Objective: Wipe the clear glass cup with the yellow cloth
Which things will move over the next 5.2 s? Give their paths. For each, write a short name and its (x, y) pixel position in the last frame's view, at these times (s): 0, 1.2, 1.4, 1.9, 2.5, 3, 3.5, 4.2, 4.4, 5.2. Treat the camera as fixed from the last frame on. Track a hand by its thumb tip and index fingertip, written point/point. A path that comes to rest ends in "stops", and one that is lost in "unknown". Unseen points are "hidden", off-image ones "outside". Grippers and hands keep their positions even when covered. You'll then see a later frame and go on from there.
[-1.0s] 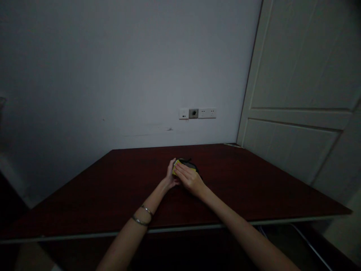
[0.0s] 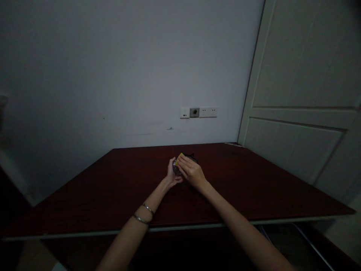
clear glass cup: (178, 166) (177, 164) (177, 164) (178, 162) (176, 163) (178, 162) (182, 164) (188, 166) stops
yellow cloth with dark trim: (183, 160) (182, 166) (183, 162) (181, 167) (181, 164) (182, 167) (188, 167) (193, 166) (195, 169) (194, 165)
right hand: (180, 169)/(176, 163) (179, 177)/(173, 171) (182, 173)/(177, 167) (181, 177)/(175, 171) (182, 175)/(176, 167) (182, 177)/(177, 171) (192, 156)/(191, 153) (190, 153)/(188, 151) (193, 154)/(189, 155) (194, 154)/(190, 153)

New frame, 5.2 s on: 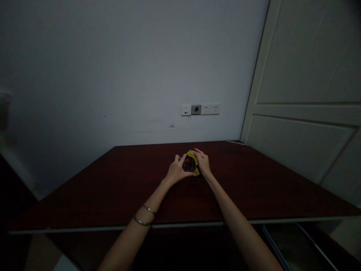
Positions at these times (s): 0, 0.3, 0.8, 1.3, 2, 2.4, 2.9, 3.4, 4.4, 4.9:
clear glass cup: (189, 164) (190, 166) (189, 165) (187, 162) (184, 157) (187, 157) (187, 160) (183, 157) (188, 160) (183, 157)
yellow cloth with dark trim: (195, 163) (196, 165) (194, 165) (198, 165) (191, 158) (195, 158) (194, 161) (190, 159) (195, 161) (190, 158)

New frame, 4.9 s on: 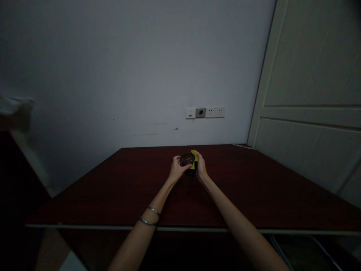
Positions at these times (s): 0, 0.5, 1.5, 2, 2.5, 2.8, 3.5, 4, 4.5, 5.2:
left hand: (191, 165)/(182, 157) (192, 167)/(186, 157) (193, 165)/(187, 156) (193, 165)/(190, 158) (192, 166)/(183, 158) (193, 167)/(187, 158) (192, 167)/(183, 159) (192, 168)/(187, 158) (192, 168)/(185, 160) (193, 169)/(189, 159)

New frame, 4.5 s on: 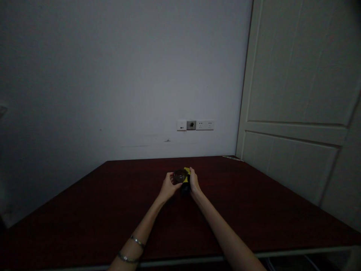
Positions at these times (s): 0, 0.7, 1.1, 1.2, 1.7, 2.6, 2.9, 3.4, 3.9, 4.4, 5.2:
clear glass cup: (180, 177) (182, 177) (179, 177) (179, 177) (182, 177) (180, 176) (181, 177) (181, 177) (180, 176) (174, 173) (176, 174)
yellow cloth with dark trim: (187, 178) (190, 180) (186, 179) (186, 179) (191, 179) (191, 182) (190, 183) (190, 183) (187, 185) (184, 187) (182, 190)
left hand: (183, 184)/(176, 174) (184, 186)/(179, 173) (182, 183)/(175, 174) (182, 183)/(175, 173) (186, 185)/(179, 173) (186, 185)/(177, 168) (186, 187)/(178, 168) (186, 187)/(179, 168) (184, 185)/(176, 168) (180, 178)/(172, 166) (181, 178)/(176, 168)

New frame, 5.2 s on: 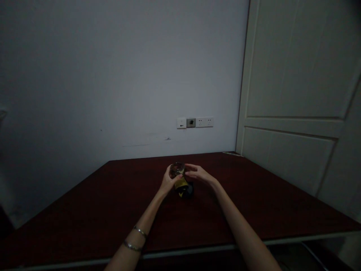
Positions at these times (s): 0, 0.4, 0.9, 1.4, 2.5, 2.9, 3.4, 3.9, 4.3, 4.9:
clear glass cup: (177, 171) (191, 173) (222, 171) (229, 176) stops
left hand: (182, 175)/(177, 165) (194, 180)/(192, 169) (225, 180)/(224, 172) (232, 184)/(227, 176) unknown
right hand: (187, 173)/(184, 165) (197, 179)/(193, 173) (229, 177)/(225, 170) (236, 182)/(230, 174) (237, 186)/(230, 174) (234, 166)/(229, 161) (199, 169)/(196, 168) (192, 176)/(188, 171) (192, 177)/(188, 173) (193, 175)/(188, 170)

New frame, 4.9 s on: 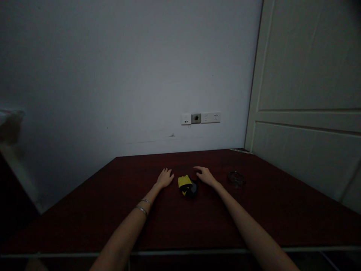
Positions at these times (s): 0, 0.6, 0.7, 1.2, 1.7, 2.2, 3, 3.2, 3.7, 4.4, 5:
clear glass cup: (236, 178) (236, 178) (236, 178) (237, 178) (236, 177) (235, 178) (217, 164) (198, 158) (161, 165) (148, 174) (149, 178)
left hand: (174, 175)/(171, 171) (188, 170)/(184, 163) (196, 171)/(192, 162) (228, 182)/(220, 168) (236, 187)/(226, 174) (235, 185)/(228, 174) (213, 171)/(212, 162) (194, 165)/(195, 156) (156, 171)/(160, 163) (143, 181)/(147, 173) (144, 184)/(147, 176)

